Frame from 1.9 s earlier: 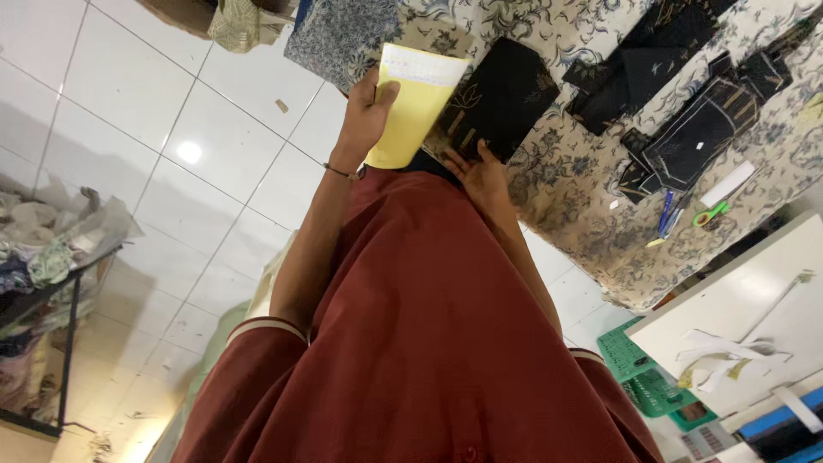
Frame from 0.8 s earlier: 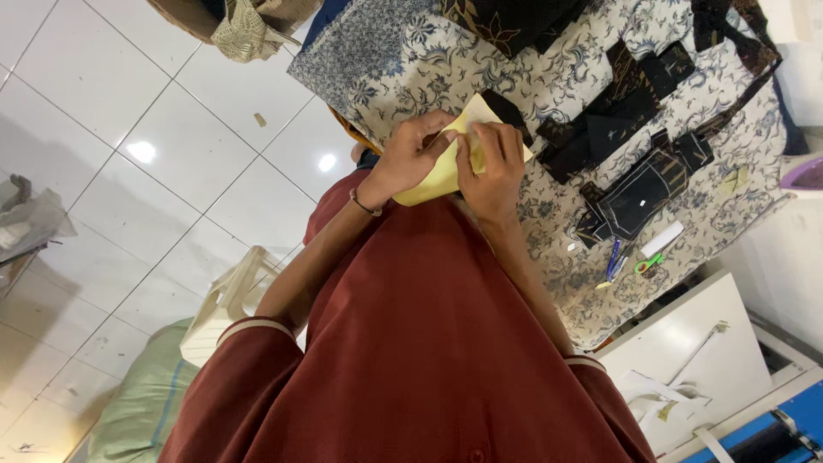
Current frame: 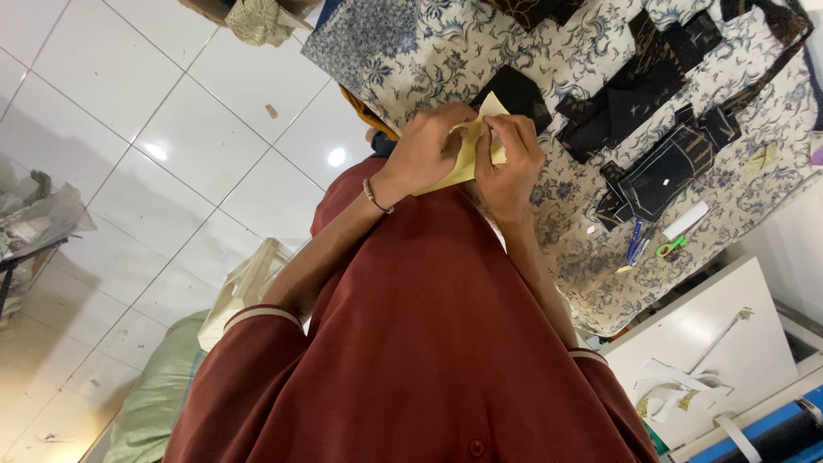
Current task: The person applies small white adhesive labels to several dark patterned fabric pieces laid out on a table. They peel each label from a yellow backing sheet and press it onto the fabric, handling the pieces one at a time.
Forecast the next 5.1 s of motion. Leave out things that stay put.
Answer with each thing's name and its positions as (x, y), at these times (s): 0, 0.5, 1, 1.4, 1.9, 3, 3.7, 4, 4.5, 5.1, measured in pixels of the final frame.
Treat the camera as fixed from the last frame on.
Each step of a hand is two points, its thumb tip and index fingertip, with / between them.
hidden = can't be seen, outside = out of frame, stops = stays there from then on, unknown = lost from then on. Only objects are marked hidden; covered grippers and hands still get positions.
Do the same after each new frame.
yellow label backing sheet: (468, 149) (347, 110) (351, 115) (364, 113) (365, 119) (397, 130) (432, 145) (443, 152) (445, 154) (365, 124)
dark patterned fabric piece: (517, 98) (517, 98) (517, 98) (517, 98) (447, 128) (469, 115) (499, 107) stops
left hand: (454, 138)/(472, 120) (329, 95)/(333, 85) (329, 98)/(332, 92) (343, 95)/(344, 92) (348, 100)/(351, 94) (382, 108)/(383, 106) (432, 136)/(423, 133) (443, 145)/(441, 138) (438, 139)/(438, 133) (345, 100)/(343, 97)
right hand: (485, 126)/(486, 118) (493, 146)/(494, 147) (457, 159)/(469, 153) (445, 167)/(451, 159) (451, 163)/(453, 158) (479, 130)/(482, 126) (439, 138)/(448, 125) (451, 143)/(460, 138) (474, 143)/(474, 141) (477, 146)/(478, 147)

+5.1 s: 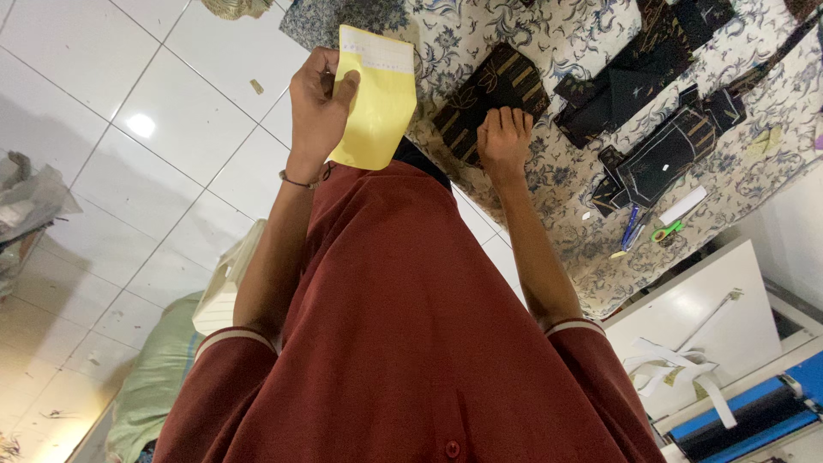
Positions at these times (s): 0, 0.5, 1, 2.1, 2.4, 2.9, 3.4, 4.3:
yellow label backing sheet: (377, 98) (365, 107) (378, 111) (417, 133) (425, 140) (446, 143) (430, 103) (366, 96)
dark patterned fabric piece: (475, 113) (475, 113) (470, 110) (499, 83) (512, 88) stops
small white label: hidden hidden hidden hidden hidden hidden (490, 143) (482, 117)
left hand: (354, 72)/(352, 68) (345, 83)/(343, 83) (362, 85)/(358, 88) (408, 103)/(404, 106) (439, 118)/(419, 117) (450, 125)/(446, 108) (409, 83)/(419, 67) (365, 72)/(363, 61)
right hand: (489, 121)/(490, 122) (455, 147)/(466, 137) (459, 142)/(467, 130) (522, 92)/(533, 84) (441, 130)/(454, 117) (462, 131)/(469, 123) (491, 150)/(493, 149) (461, 146)/(472, 133)

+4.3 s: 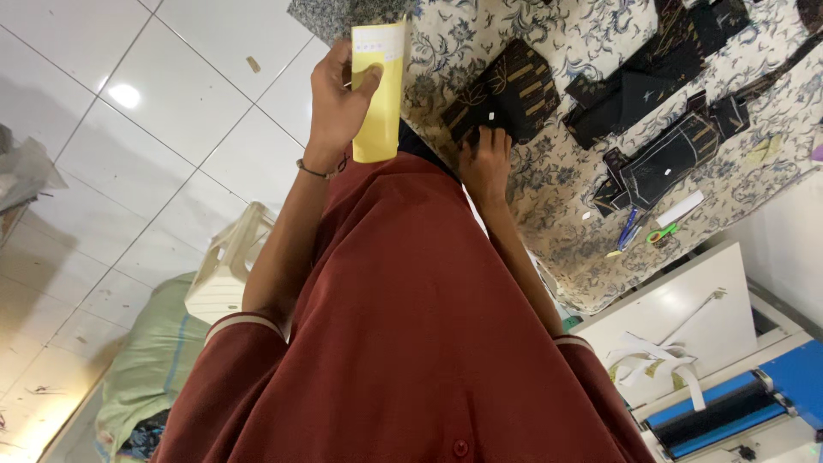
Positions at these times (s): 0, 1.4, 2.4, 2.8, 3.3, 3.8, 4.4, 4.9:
yellow label backing sheet: (378, 93) (435, 119) (438, 112) (387, 94) (388, 100) (396, 100) (408, 112) (410, 116)
dark patterned fabric piece: hidden hidden (479, 115) (479, 115) (479, 115) (476, 108) (500, 101) (526, 87)
left hand: (378, 68)/(376, 56) (442, 116)/(440, 104) (425, 104)/(435, 85) (387, 76)/(383, 66) (389, 80)/(388, 67) (396, 91)/(395, 67) (410, 103)/(404, 87) (415, 107)/(406, 96)
right hand: (469, 145)/(480, 132) (469, 134)/(478, 130) (498, 133)/(501, 134) (498, 119)/(499, 118) (469, 147)/(480, 133) (478, 139)/(475, 131) (495, 139)/(497, 137) (553, 84)/(553, 85)

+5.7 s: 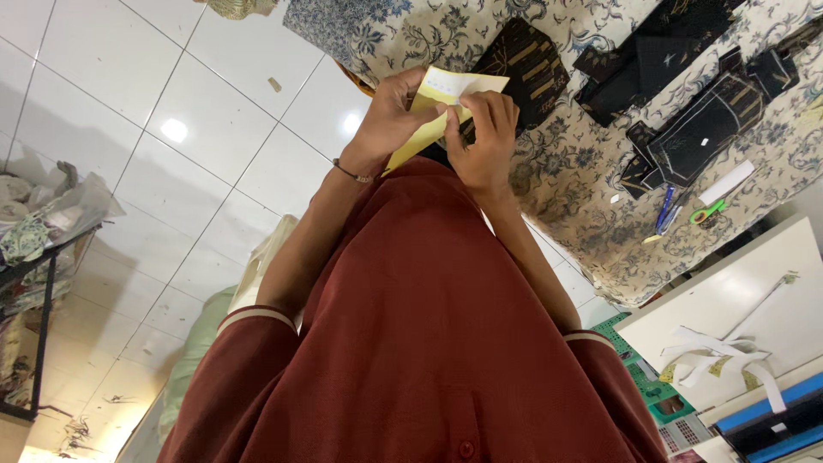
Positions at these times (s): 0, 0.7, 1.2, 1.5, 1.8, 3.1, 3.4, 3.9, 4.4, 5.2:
yellow label backing sheet: (435, 113) (438, 112) (377, 94) (383, 99) (385, 93) (427, 110) (422, 110) (422, 121) (425, 117) (365, 100)
small white label: hidden (469, 104) (485, 102) (491, 101) (491, 101) hidden hidden hidden hidden hidden
small white label: hidden hidden hidden hidden hidden hidden hidden hidden (460, 102) (495, 103)
left hand: (446, 106)/(451, 88) (435, 97)/(440, 78) (381, 73)/(377, 61) (383, 79)/(381, 66) (388, 80)/(382, 63) (429, 106)/(430, 87) (433, 102)/(437, 85) (436, 105)/(437, 85) (431, 105)/(432, 85) (367, 78)/(367, 62)
right hand: (450, 111)/(461, 100) (471, 113)/(474, 109) (501, 107)/(503, 103) (475, 128)/(481, 119) (473, 133)/(480, 120) (456, 121)/(463, 113) (435, 112)/(445, 101) (444, 111)/(451, 104) (459, 111)/(461, 106) (485, 128)/(488, 119)

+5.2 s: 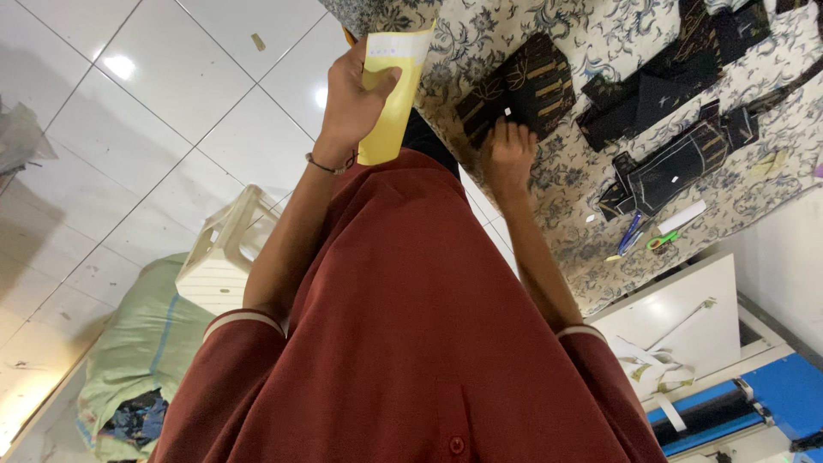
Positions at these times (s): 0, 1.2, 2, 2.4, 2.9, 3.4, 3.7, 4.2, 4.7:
yellow label backing sheet: (391, 94) (413, 113) (485, 134) (501, 134) (453, 85) (420, 66) (415, 66) (414, 73) (406, 90)
dark patterned fabric piece: (491, 107) (529, 86) (534, 84) (534, 84) (534, 84) (534, 84) (534, 84) (534, 84) hidden
dark patterned fabric piece: hidden (480, 119) (480, 119) (480, 119) (480, 119) (480, 119) (480, 119) (491, 101) (538, 78)
left hand: (397, 71)/(398, 54) (429, 104)/(422, 78) (499, 129)/(503, 115) (510, 134)/(515, 117) (456, 65)/(456, 41) (421, 44)/(416, 29) (422, 45)/(419, 30) (429, 58)/(420, 38) (423, 76)/(412, 52)
right hand: (494, 134)/(497, 126) (557, 89)/(556, 91) (507, 134)/(519, 131) (524, 141)/(530, 135) (507, 153)/(509, 149) (485, 139)/(488, 132) (477, 149)/(482, 137) (481, 128)/(488, 121) (578, 86)/(576, 80)

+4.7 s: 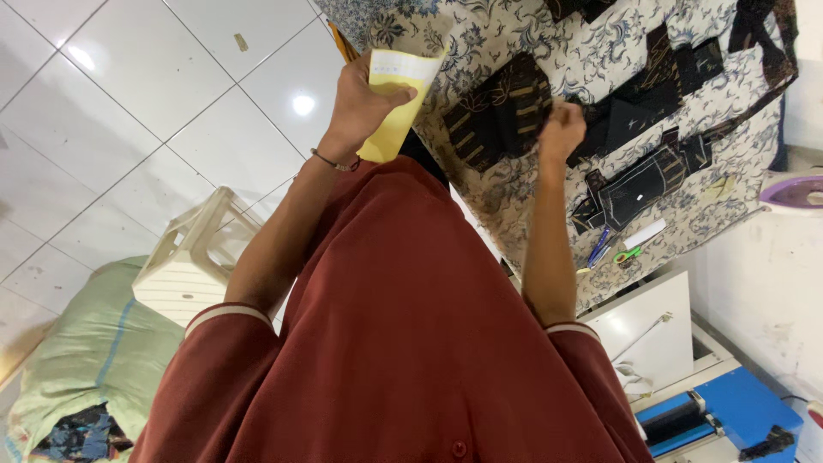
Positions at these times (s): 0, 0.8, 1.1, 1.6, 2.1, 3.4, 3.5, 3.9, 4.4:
yellow label backing sheet: (396, 103) (429, 119) (429, 115) (429, 107) (431, 107) (383, 84) (390, 85) (401, 89) (402, 102)
dark patterned fabric piece: (473, 131) (473, 131) (473, 131) (473, 131) (473, 131) (473, 131) (473, 131) (477, 108) (514, 94)
left hand: (414, 91)/(405, 67) (442, 114)/(439, 99) (440, 115)/(440, 95) (436, 109)/(435, 84) (438, 112)/(438, 89) (389, 74)/(385, 53) (399, 76)/(395, 55) (409, 82)/(405, 62) (412, 94)/(404, 72)
right hand: (556, 115)/(555, 108) (451, 115)/(461, 108) (452, 112)/(458, 105) (444, 111)/(453, 107) (451, 110)/(455, 104) (458, 139)/(469, 127) (457, 133)/(471, 120) (472, 129)/(474, 126) (570, 83)/(569, 82)

